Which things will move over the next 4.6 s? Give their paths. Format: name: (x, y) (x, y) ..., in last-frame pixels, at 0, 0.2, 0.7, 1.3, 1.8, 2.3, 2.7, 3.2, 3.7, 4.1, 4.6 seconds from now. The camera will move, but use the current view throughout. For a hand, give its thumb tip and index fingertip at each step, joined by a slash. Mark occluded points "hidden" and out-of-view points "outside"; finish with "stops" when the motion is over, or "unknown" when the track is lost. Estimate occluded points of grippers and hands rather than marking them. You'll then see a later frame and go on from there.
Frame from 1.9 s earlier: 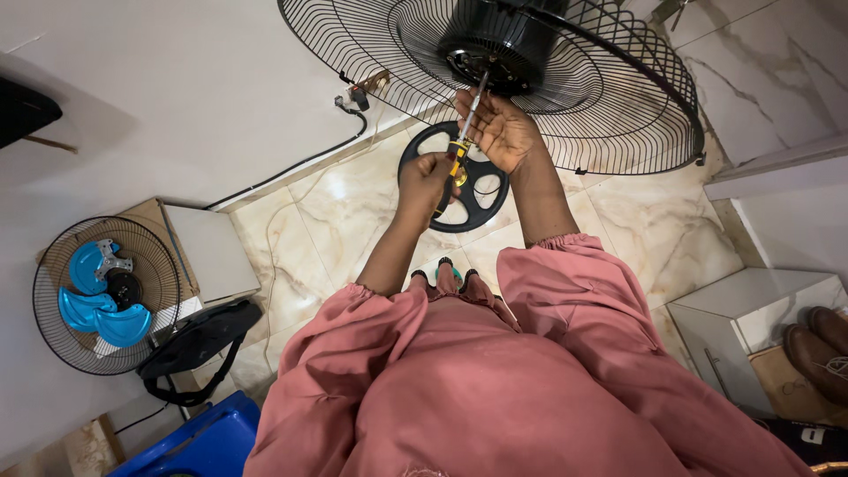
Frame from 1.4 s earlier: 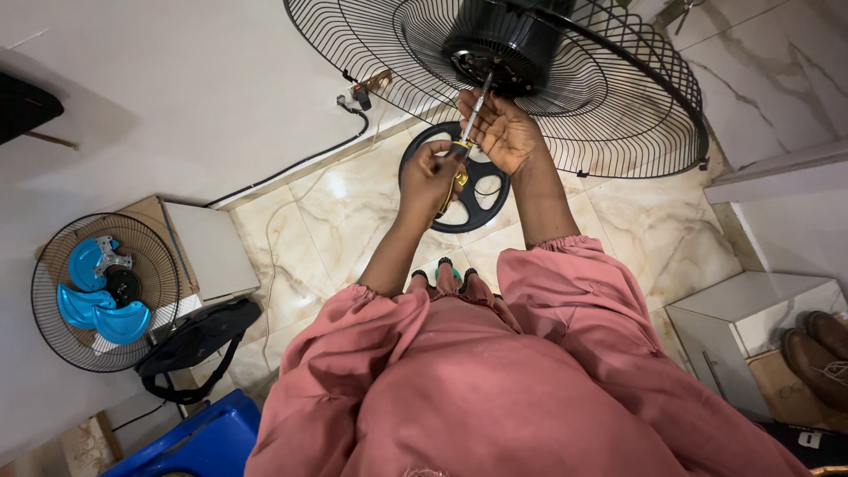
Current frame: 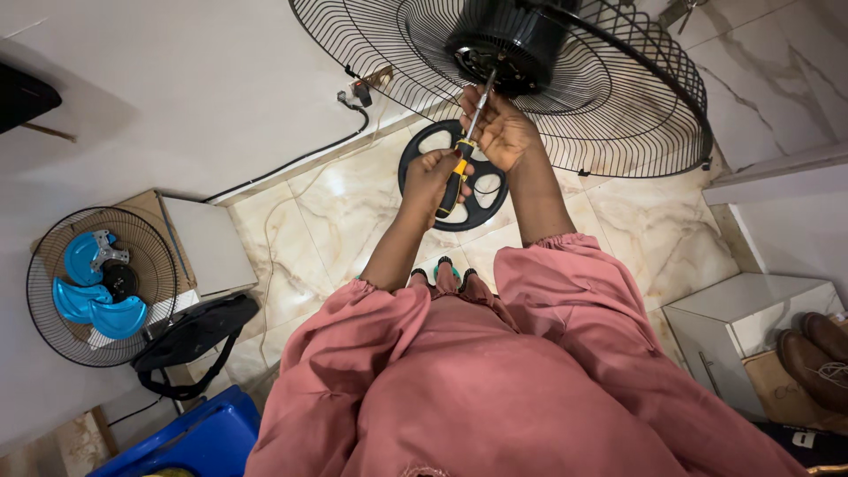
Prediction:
yellow and black screwdriver: (466, 144) (462, 152) (476, 173) (488, 163) (493, 166) (495, 167) (494, 167) (493, 164) (490, 165) stops
black wire rear fan grille: (502, 56) (502, 56) (502, 56) (502, 56) (502, 56) (502, 56) (502, 56) (502, 56) (476, 77) stops
left hand: (456, 154)/(465, 160) (453, 163)/(461, 169) (477, 194)/(474, 180) (488, 180)/(492, 187) (485, 177)/(497, 187) (486, 177)/(499, 186) (501, 183)/(497, 176) (499, 183)/(488, 169) (496, 181)/(488, 171) (486, 183)/(478, 175) (489, 184)/(482, 176)
right hand: (493, 92)/(479, 91) (490, 97)/(482, 93) (501, 135)/(493, 122) (527, 116)/(513, 113) (527, 116)/(510, 112) (527, 116)/(511, 112) (528, 117)/(509, 111) (563, 175)/(576, 173) (637, 100)/(660, 62) (621, 102)/(651, 81) (612, 113)/(646, 82)

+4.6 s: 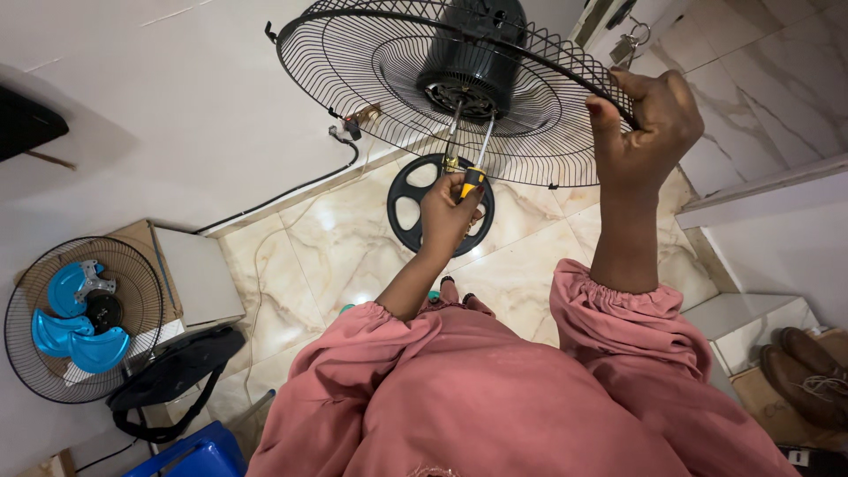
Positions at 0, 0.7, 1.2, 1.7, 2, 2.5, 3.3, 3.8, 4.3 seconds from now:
left hand: (481, 187)/(474, 180) (488, 186)/(471, 176) (477, 178)/(478, 180) (470, 177)/(472, 189) (470, 172)/(479, 184) (482, 184)/(465, 183) (476, 178)/(469, 190) stops
right hand: (589, 104)/(616, 82) (576, 113)/(613, 102) (584, 115)/(618, 103) (581, 109)/(610, 103) (583, 109)/(612, 102) (586, 105)/(614, 99) (580, 112)/(614, 98) (578, 111)/(611, 99) (567, 118)/(606, 103)

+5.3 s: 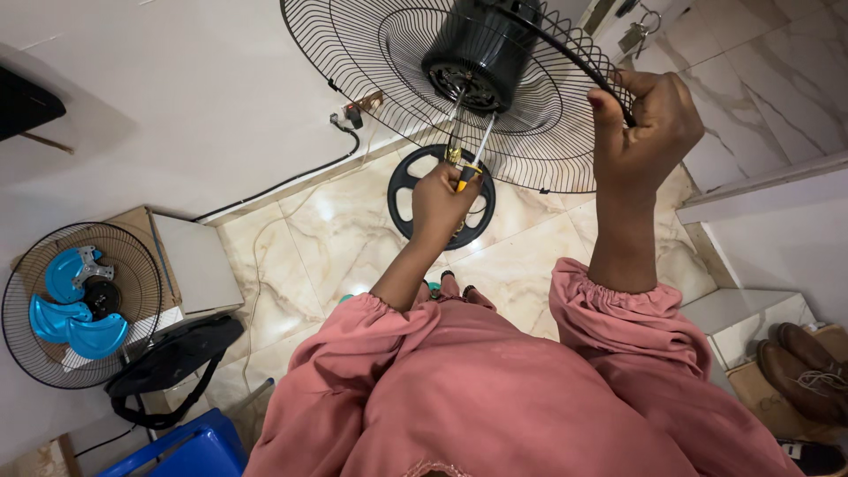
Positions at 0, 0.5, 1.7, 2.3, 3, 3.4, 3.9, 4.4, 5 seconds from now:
left hand: (478, 180)/(462, 188) (480, 176)/(463, 180) (465, 163)/(471, 172) (483, 167)/(465, 166) (466, 180)/(450, 156) (478, 185)/(463, 160) (480, 181)/(464, 158) (473, 178)/(459, 154) (480, 172)/(484, 169)

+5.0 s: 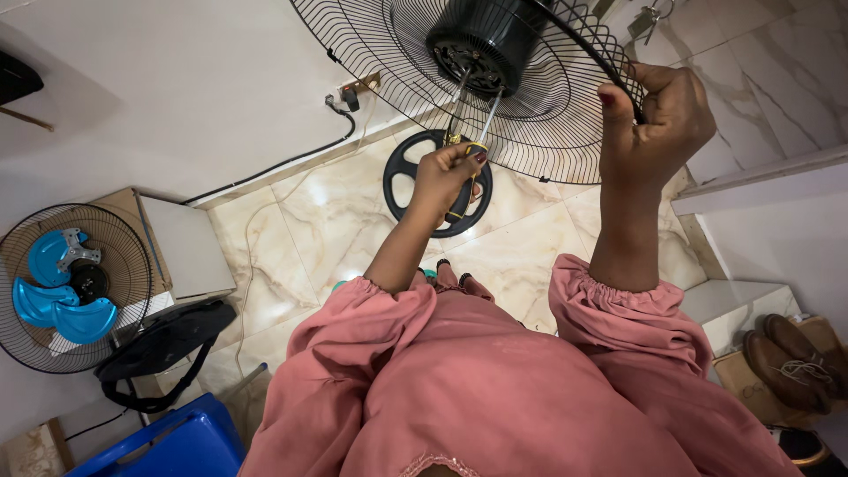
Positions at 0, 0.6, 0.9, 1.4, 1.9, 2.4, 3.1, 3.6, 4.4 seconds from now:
left hand: (480, 160)/(484, 157) (481, 156)/(474, 144) (475, 151)/(474, 151) (492, 163)/(477, 153) (480, 148)/(483, 138) (487, 152)/(477, 156) (480, 153)/(462, 157) (486, 144)/(472, 155) (494, 159)/(468, 153)
right hand: (594, 89)/(636, 78) (598, 94)/(637, 78) (597, 91)/(634, 84) (605, 84)/(635, 78) (620, 67)/(637, 84) (624, 73)/(637, 88) stops

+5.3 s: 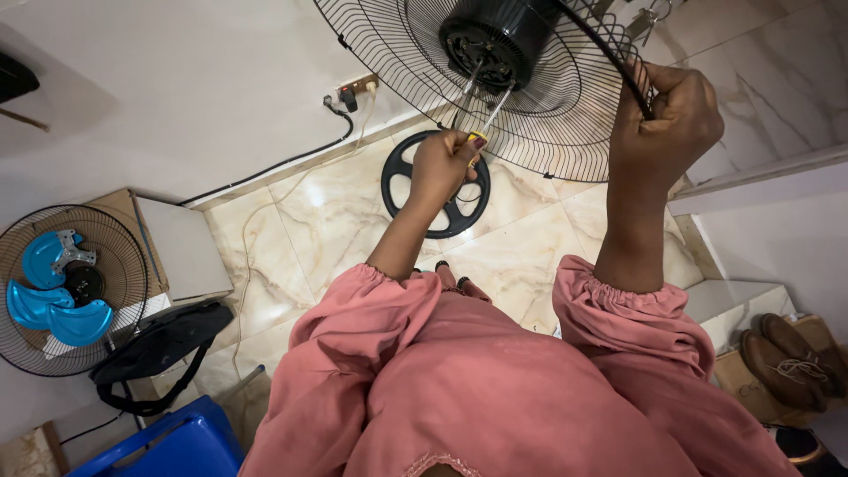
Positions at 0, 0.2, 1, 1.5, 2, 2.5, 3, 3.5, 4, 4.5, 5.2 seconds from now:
black wire rear fan grille: (489, 44) (487, 44) (481, 44) (483, 43) (489, 46) (489, 43) (484, 47) (483, 48) (484, 50) (490, 53) (503, 54)
left hand: (480, 142)/(476, 152) (481, 143)/(478, 148) (494, 160)/(466, 148) (495, 154)/(471, 151) (478, 141)/(481, 155) (482, 133)/(494, 153) (492, 142)/(487, 146) (490, 159)/(471, 143) (479, 143)/(482, 157) (487, 130)/(501, 143) (507, 145)/(490, 135)
right hand: (636, 74)/(644, 89) (630, 76)/(642, 90) (625, 71)/(638, 87) (629, 78)/(637, 91) (628, 78)/(643, 89) (632, 72)/(646, 88) (627, 81)/(639, 92) (629, 76)/(642, 88) (631, 84)/(643, 98) (631, 84)/(648, 99) (561, 129)/(541, 140)

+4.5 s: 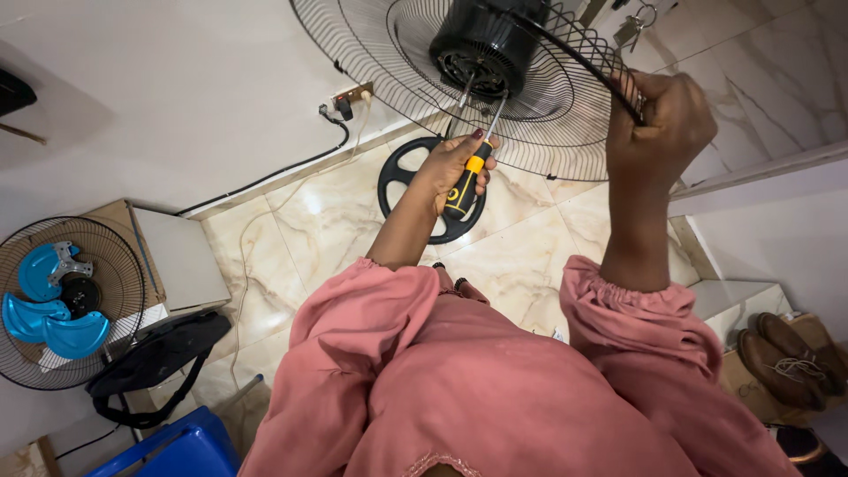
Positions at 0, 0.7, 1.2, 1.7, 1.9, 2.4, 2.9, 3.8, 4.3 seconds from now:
yellow and black screwdriver: (484, 146) (483, 144) (494, 149) (455, 152) (418, 115) outside (410, 10) outside outside
black wire rear fan grille: (480, 56) (492, 56) (492, 56) (492, 56) (492, 56) (532, 41) (536, 45) (523, 42) (522, 42)
left hand: (480, 132)/(494, 145) (500, 146)/(483, 137) (491, 137)/(500, 140) (476, 155)/(456, 153) (447, 91)/(417, 69) (465, 8)/(441, 6) (429, 22)/(404, 20) outside outside/(392, 1)
right hand: (618, 83)/(635, 97) (552, 129)/(533, 140) (519, 94)/(503, 91) (521, 82)/(520, 88) (524, 78)/(522, 83) (527, 79)/(528, 80) (523, 79)/(493, 102) (498, 87)/(502, 89) (495, 61)/(495, 65)

